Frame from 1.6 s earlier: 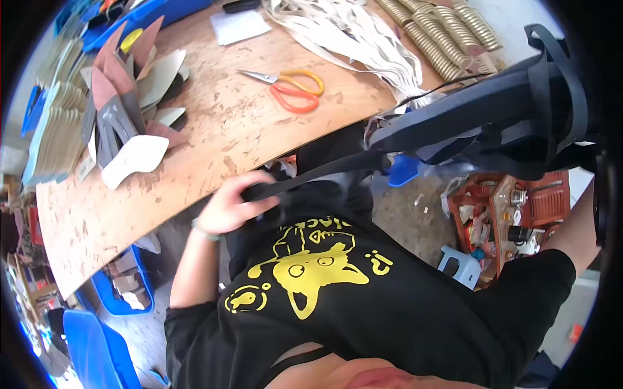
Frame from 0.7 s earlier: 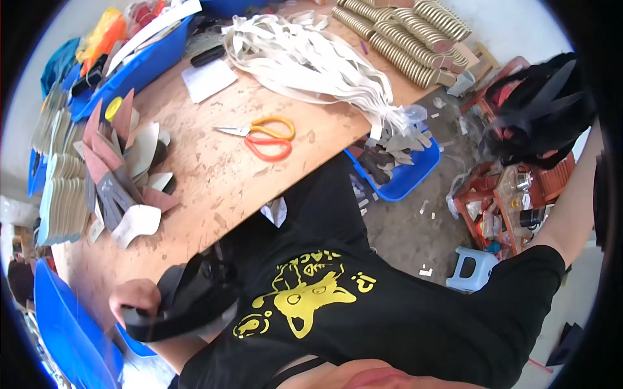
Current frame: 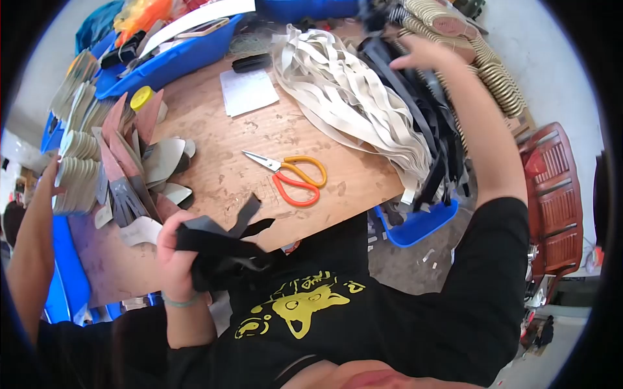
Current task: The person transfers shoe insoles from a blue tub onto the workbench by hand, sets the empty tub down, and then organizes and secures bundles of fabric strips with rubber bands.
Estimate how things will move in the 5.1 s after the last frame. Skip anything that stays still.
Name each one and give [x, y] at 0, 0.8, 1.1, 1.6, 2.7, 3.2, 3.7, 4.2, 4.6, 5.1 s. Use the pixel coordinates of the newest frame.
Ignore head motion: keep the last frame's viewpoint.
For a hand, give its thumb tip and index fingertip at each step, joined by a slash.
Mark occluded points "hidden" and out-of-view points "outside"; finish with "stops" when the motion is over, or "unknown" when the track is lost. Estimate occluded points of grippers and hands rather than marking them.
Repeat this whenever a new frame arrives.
large bundle of black fabric strips: [424, 112] [414, 98] stops
small bunch of black fabric strips: [226, 251] [241, 192] [248, 182] [262, 200] [257, 188] stops
bundle of cream fabric strips: [352, 102] [352, 102] [352, 102] [352, 102] [376, 71] [346, 116] [352, 121] stops
left hand: [197, 242]/[196, 225] [253, 154]/[242, 139] [227, 125]/[231, 111] [217, 191]/[213, 166] [349, 204]/[348, 180] [376, 189]/[400, 173] [366, 191]/[390, 184] [365, 192]/[389, 185] [364, 196]/[385, 186] [368, 196]/[384, 183]
right hand: [400, 65]/[406, 42] [432, 157]/[433, 129] [262, 217]/[256, 178] [322, 166]/[335, 137] [432, 67]/[436, 51] [395, 203]/[399, 191] [392, 203]/[396, 203] [394, 199]/[393, 196] [394, 196]/[395, 197] [393, 262]/[399, 264]

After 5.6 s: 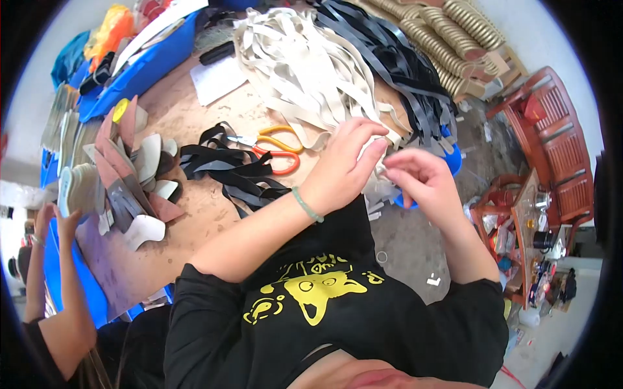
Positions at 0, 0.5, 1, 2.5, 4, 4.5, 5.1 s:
bundle of cream fabric strips: [310, 78] [310, 78] [310, 78] [317, 79] [297, 60] [295, 64] [298, 65]
pale rubber band: [383, 167] [379, 123] [436, 80] [313, 10] outside [300, 12] [318, 12]
left hand: [371, 151]/[382, 136] [313, 108]/[320, 121] [297, 86]/[288, 82] [274, 26]/[269, 26] [256, 13]/[247, 12] [257, 27]/[258, 13] [269, 24]/[261, 8]
right hand: [392, 176]/[385, 167] [390, 106]/[371, 93] [407, 87]/[371, 61] [295, 13]/[300, 12] outside [276, 20]/[268, 7] [290, 9]/[287, 6]

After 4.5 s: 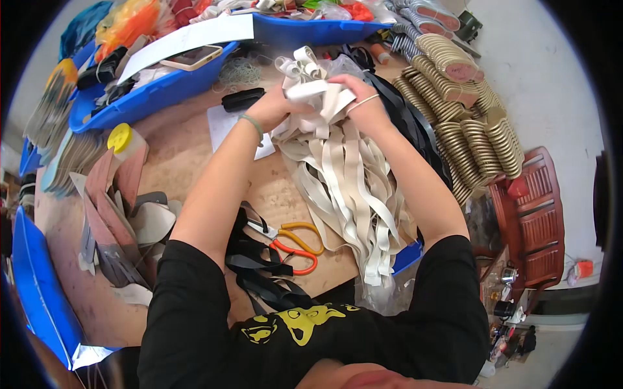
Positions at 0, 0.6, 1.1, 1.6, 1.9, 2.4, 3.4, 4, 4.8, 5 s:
bundle of cream fabric strips: [343, 170] [344, 170] [346, 171] [350, 173] [350, 169] [349, 178] [346, 177] [344, 180] [348, 196] [348, 194]
pale rubber band: [362, 102] [379, 109] [397, 104] [362, 75] [378, 66] [353, 76] [358, 99] [363, 96] [341, 105] [296, 78]
left hand: [311, 104]/[313, 81] [326, 107]/[318, 75] [319, 91]/[317, 79] [340, 57]/[310, 44] [302, 39]/[303, 42] [345, 107]/[338, 79] [331, 115]/[305, 67] [344, 107]/[322, 73] [309, 47]/[339, 51] [267, 45]/[268, 29]
right hand: [333, 101]/[329, 81] [352, 93]/[348, 84] [368, 87]/[360, 78] [340, 57]/[332, 54] [357, 46]/[341, 54] [322, 70]/[324, 63] [317, 100]/[309, 78] [320, 98]/[315, 82] [320, 138]/[317, 115] [318, 142]/[314, 117]

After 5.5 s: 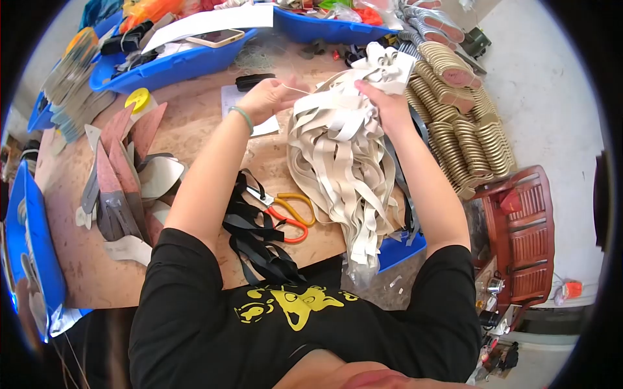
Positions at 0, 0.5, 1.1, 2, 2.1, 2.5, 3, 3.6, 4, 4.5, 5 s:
bundle of cream fabric strips: [346, 156] [343, 157] [339, 157] [339, 174] [336, 177] [332, 180] [330, 177] [337, 188] [335, 171] [343, 151] [358, 158]
pale rubber band: [297, 89] [320, 77] [297, 57] [316, 106] [316, 113] [309, 125] hidden hidden hidden hidden hidden
left hand: [298, 73]/[307, 85] [327, 69]/[321, 76] [296, 49]/[303, 41] [319, 132]/[315, 93] [313, 136]/[308, 99] [296, 145]/[299, 117] [295, 125]/[303, 113] [298, 123]/[303, 120] [288, 117]/[305, 110] [351, 53]/[314, 3] [343, 116]/[344, 78]
right hand: [355, 88]/[358, 73] [344, 85]/[346, 75] [341, 89]/[347, 78] [316, 120]/[321, 107] [312, 123]/[316, 111] [303, 137]/[301, 117] [321, 113]/[321, 106] [308, 161]/[312, 155] [333, 129]/[340, 125] [351, 65]/[357, 56] [406, 100]/[387, 56]

